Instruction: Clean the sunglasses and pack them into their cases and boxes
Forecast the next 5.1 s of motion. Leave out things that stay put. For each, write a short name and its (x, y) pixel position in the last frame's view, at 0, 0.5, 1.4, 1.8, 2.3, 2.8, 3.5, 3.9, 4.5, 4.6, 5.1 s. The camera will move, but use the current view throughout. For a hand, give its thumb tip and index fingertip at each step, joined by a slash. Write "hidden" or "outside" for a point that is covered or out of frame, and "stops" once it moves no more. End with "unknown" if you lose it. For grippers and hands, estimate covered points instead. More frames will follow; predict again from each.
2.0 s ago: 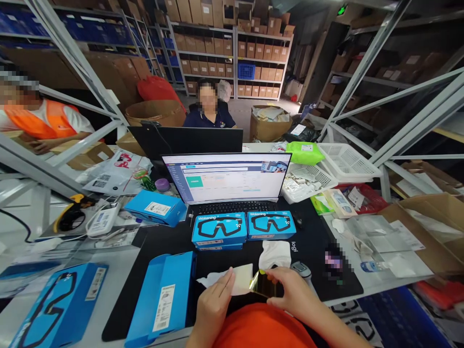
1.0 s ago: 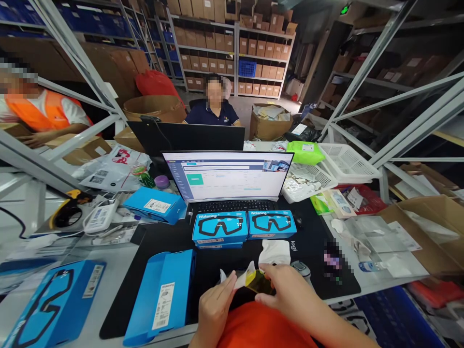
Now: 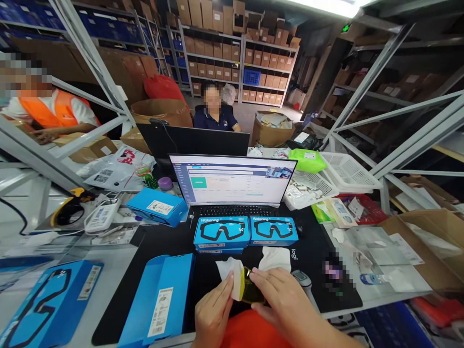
yellow tinted lens: (249, 285) (249, 294) (248, 302) (245, 298) (240, 293) (235, 287) hidden hidden hidden hidden hidden
white translucent lens sleeve: (231, 274) (254, 273) (250, 280) (246, 285) (237, 281) (228, 285) (251, 279) (238, 295) (235, 288) (234, 290) (236, 292)
black zippered sunglasses case: hidden hidden (226, 288) (226, 288) (226, 288) (226, 288) (244, 303) (241, 312) stops
left hand: (229, 292)/(235, 277) (234, 301)/(240, 283) (243, 295)/(245, 299) (239, 297)/(238, 312) (241, 297)/(235, 312) (227, 284)/(228, 299) (213, 320)/(223, 305) (216, 321)/(221, 311) (226, 317)/(223, 302) (228, 316)/(224, 304) (229, 319)/(233, 306)
right hand: (255, 301)/(249, 278) (261, 308)/(249, 292) (256, 316)/(247, 309) (254, 323)/(249, 321) (252, 317)/(237, 309) (243, 327)/(234, 272) (268, 270)/(263, 274) (251, 280)/(247, 285) (246, 288)/(246, 278) (249, 292)/(245, 280) (249, 298)/(244, 286)

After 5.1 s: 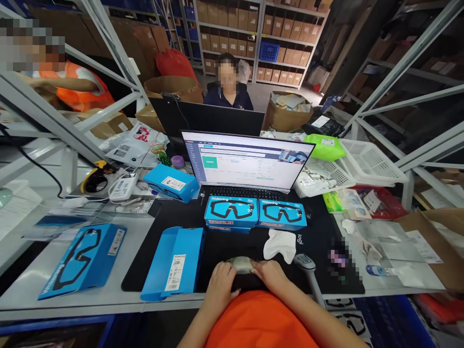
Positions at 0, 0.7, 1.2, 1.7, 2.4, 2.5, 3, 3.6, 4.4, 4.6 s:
white translucent lens sleeve: (241, 265) (242, 260) (249, 267) (247, 272) hidden hidden hidden hidden hidden hidden
black zippered sunglasses case: (244, 280) (245, 275) (247, 278) (246, 281) (251, 271) (247, 269) (245, 273) (238, 272) (227, 265) (242, 277)
left hand: (235, 286)/(238, 276) (237, 283)/(245, 271) (237, 285)/(242, 248) (236, 287)/(243, 256) (237, 279)/(241, 260) (236, 279)/(238, 260) (233, 284)/(237, 263) (236, 284)/(246, 258) (233, 292)/(208, 257) (235, 302)/(226, 259)
right hand: (253, 271)/(249, 260) (251, 289)/(245, 242) (253, 291)/(248, 254) (255, 289)/(244, 279) (273, 280)/(266, 256) (269, 276)/(263, 256) (263, 272)/(264, 272) (236, 288)/(243, 295) (241, 273)/(249, 291) (247, 236)/(256, 255)

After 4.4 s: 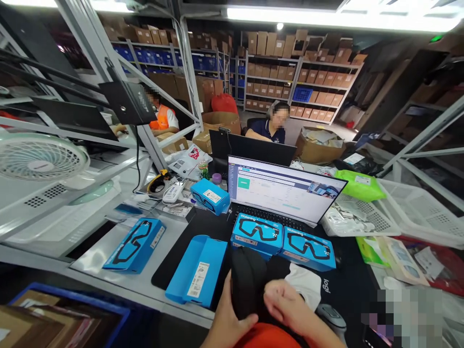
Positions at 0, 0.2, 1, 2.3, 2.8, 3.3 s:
black zippered sunglasses case: (251, 280) (264, 296) (251, 298) (254, 299) (264, 311) (225, 314)
blue sunglasses box: (198, 271) (198, 271) (198, 271) (186, 282) (201, 301) (205, 287)
left hand: (252, 314)/(232, 269) (253, 325)/(250, 275) (240, 333)/(246, 280) (157, 307)/(160, 306) (161, 324)/(167, 302) (164, 304)/(171, 292)
right hand: (268, 286)/(272, 312) (276, 253)/(282, 276) (258, 305)/(265, 270) (269, 299)/(271, 272) (282, 302)/(280, 275) (238, 331)/(248, 287)

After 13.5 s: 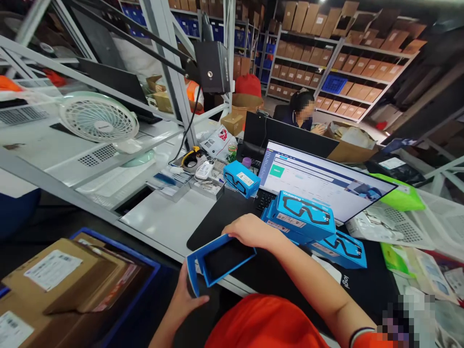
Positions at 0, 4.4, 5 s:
blue sunglasses box: (220, 261) (219, 255) (231, 246)
black zippered sunglasses case: (226, 259) hidden (293, 277)
left hand: (205, 293)/(189, 260) (225, 285)/(219, 278) (238, 272)/(233, 270)

